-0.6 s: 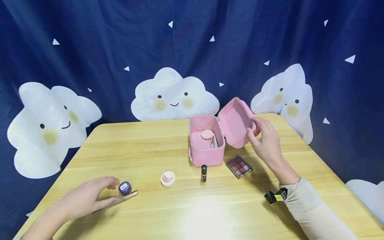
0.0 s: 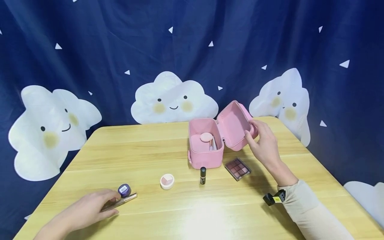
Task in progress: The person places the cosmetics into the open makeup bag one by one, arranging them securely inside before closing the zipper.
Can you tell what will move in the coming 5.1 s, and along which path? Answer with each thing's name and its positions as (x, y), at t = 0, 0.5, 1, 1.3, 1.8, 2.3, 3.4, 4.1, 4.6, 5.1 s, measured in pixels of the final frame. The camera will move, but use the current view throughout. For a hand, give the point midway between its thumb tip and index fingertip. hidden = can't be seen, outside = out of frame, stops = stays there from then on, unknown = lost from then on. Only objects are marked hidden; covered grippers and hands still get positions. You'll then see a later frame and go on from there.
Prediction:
slim rose-gold makeup pen: (115, 205) (115, 208) (114, 204) (113, 200) (115, 183) (131, 162) (171, 144) (192, 142) (200, 139) (205, 141)
left hand: (118, 209) (120, 211) (118, 208) (116, 204) (115, 186) (129, 163) (169, 142) (190, 137) (197, 138) (203, 143)

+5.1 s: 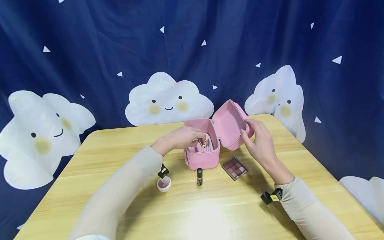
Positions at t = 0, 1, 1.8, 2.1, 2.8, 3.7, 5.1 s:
left hand: (198, 144) (203, 149) (206, 149) (206, 149) (206, 149) (203, 149) (185, 153)

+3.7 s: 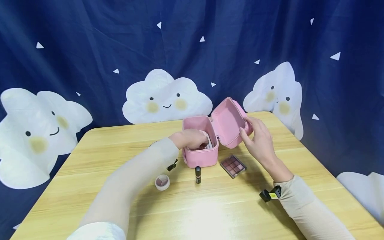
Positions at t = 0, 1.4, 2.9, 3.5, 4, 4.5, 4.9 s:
round white makeup compact: (162, 182) (162, 182) (162, 182) (165, 170) (171, 152) (181, 137) (190, 131)
left hand: (202, 147) (183, 152) (166, 187) (168, 172) (174, 154) (185, 139) (193, 133)

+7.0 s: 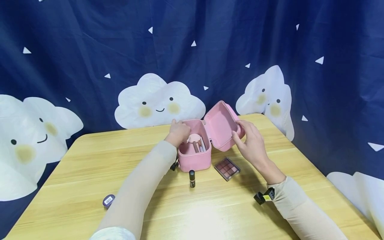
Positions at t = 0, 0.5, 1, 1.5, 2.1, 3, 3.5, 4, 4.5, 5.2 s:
left hand: (183, 139) (184, 139) (184, 139) (186, 139) (186, 139) (185, 134) (184, 145) (190, 165) (195, 177) (194, 178)

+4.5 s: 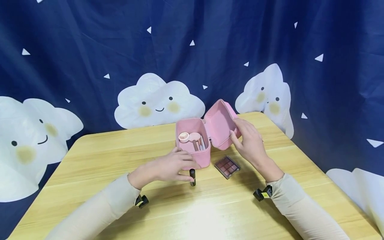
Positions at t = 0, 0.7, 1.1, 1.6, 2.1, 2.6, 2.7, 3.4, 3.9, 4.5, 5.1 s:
small black cosmetic tube: (193, 177) (193, 177) (193, 178) (193, 166) (192, 144) (190, 134) (190, 134) stops
left hand: (196, 176) (194, 177) (193, 177) (194, 165) (191, 142) (190, 130) (190, 130) (190, 134) (190, 136) (189, 130) (173, 135)

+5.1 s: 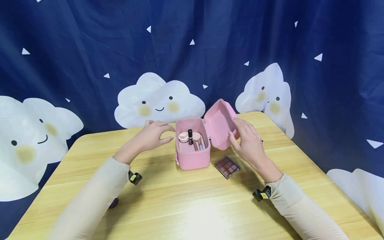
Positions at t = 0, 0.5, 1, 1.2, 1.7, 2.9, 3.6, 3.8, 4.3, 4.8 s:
small purple jar: (113, 202) (113, 202) (113, 202) (113, 202) (113, 202) (114, 192) (127, 174) (132, 169) (146, 156) (160, 144)
left hand: (173, 135) (148, 158) (130, 175) (126, 182) (116, 195) (116, 193) (128, 175) (133, 170) (147, 158) (162, 147)

